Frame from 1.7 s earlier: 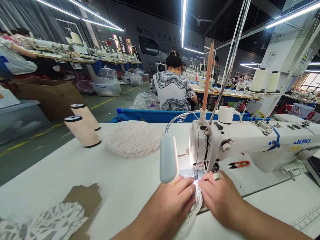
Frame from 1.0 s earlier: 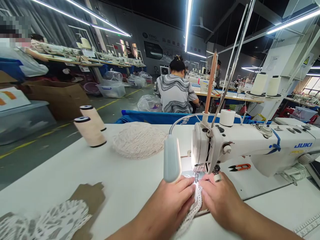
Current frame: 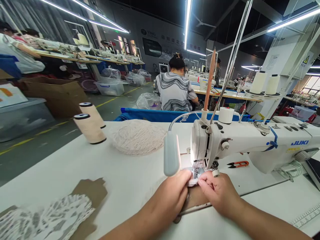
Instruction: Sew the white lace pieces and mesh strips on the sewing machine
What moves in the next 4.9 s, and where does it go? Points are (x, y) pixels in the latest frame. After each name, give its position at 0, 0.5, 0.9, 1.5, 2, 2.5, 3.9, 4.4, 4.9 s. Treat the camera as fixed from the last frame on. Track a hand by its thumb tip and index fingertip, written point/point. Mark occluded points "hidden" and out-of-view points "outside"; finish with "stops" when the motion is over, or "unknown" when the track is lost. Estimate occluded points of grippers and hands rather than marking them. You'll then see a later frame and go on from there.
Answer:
white lace piece: (193, 181) (191, 179) (192, 180) (192, 183) (191, 181) (190, 176) hidden (189, 180) (198, 196)
left hand: (183, 186)/(185, 192) (188, 182)/(187, 191) (191, 182)/(188, 192) (186, 194)/(190, 206) (188, 193)/(191, 209) unknown
right hand: (202, 182)/(201, 191) (202, 180)/(203, 189) (200, 179)/(199, 190) (201, 193)/(201, 202) (204, 194)/(201, 201) (207, 189)/(203, 195) unknown

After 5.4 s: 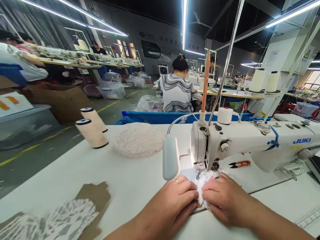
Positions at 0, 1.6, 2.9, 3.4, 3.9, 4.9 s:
white lace piece: (202, 188) (197, 181) (189, 170) (164, 146) (129, 141) (131, 143)
white lace piece: (58, 222) (58, 222) (58, 222) (58, 222) (58, 222) (80, 224)
left hand: (192, 199)/(200, 204) (191, 192)/(199, 195) unknown
right hand: (210, 202)/(207, 207) (210, 195)/(202, 198) (208, 185)/(202, 186) (210, 181)/(200, 185) (211, 184)/(201, 184) (211, 183)/(204, 190)

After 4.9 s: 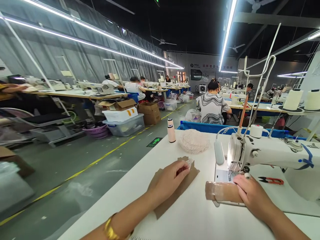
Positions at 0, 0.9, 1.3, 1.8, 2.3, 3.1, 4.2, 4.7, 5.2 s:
white lace piece: (181, 172) (230, 204) (228, 199) (233, 200) (234, 202) (232, 203) (233, 197) (233, 196) (232, 186)
left hand: (189, 171)/(188, 177) (228, 193)/(219, 190) (227, 188)/(218, 190) (234, 188)/(224, 197) (231, 189)/(228, 196) (224, 185)/(227, 190) (225, 183)/(231, 185) (224, 183)/(231, 185) (219, 195)/(227, 199)
right hand: (241, 185)/(234, 189) (232, 194)/(230, 194) (230, 199)/(227, 182) (231, 198)/(232, 192) (231, 192)/(232, 191) (234, 187)/(233, 189) (236, 186)/(232, 186) (237, 186)/(233, 187) (234, 206)/(235, 201)

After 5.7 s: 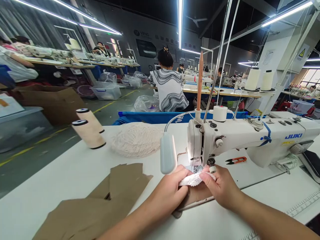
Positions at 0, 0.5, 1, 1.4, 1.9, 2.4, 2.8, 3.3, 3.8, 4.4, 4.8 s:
white lace piece: (194, 179) (194, 181) (195, 186) (196, 182) (196, 177) (194, 181) (194, 176) (193, 173) (191, 167) (189, 176) (195, 195)
left hand: (183, 187)/(188, 188) (191, 187)/(185, 195) (191, 197)/(194, 207) (185, 192)/(192, 201) (195, 176)/(189, 196) (186, 196)/(194, 205) (185, 187)/(195, 190) (183, 192)/(195, 192) (187, 185)/(195, 185) (186, 192)/(183, 194) (184, 193)/(189, 201)
right hand: (202, 174)/(202, 180) (203, 172)/(205, 181) (198, 200)/(210, 203) (201, 185)/(209, 191) (202, 182)/(195, 183) (208, 198)/(204, 203) (208, 190)/(201, 194) (208, 190)/(201, 194) (211, 183)/(200, 183) (207, 186)/(196, 186) (207, 194)/(205, 200)

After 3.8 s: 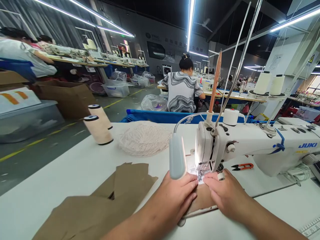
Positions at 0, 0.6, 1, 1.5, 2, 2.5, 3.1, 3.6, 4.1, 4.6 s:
white lace piece: (196, 171) (194, 180) (200, 201) (204, 199) (202, 195) (199, 186) (197, 178) (194, 171) (192, 175) (184, 212)
left hand: (191, 190)/(200, 190) (190, 197)/(187, 199) (190, 198)/(194, 207) (193, 200)/(201, 205) (190, 190)/(199, 193) (189, 207)/(202, 213) (189, 192)/(200, 195) (190, 188)/(199, 184) (187, 193)/(192, 180) (175, 192)/(171, 192)
right hand: (216, 189)/(205, 189) (212, 192)/(201, 192) (212, 201)/(210, 207) (215, 198)/(214, 203) (216, 190)/(212, 194) (213, 201)/(207, 205) (214, 195)/(205, 198) (215, 187)/(203, 180) (212, 192)/(201, 192) (204, 222)/(197, 228)

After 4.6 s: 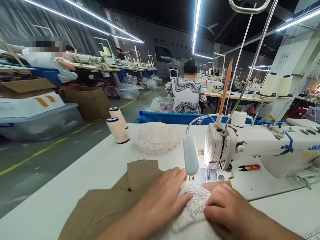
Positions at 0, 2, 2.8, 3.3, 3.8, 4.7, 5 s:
white lace piece: (195, 207) (222, 238) (214, 222) (217, 213) (219, 208) (218, 196) (217, 195)
right hand: (214, 217)/(207, 221) (223, 228)/(225, 229) (215, 199)/(211, 201) (218, 190)/(211, 191) (219, 185)/(213, 187) (219, 182)/(216, 188) (218, 179)/(215, 186)

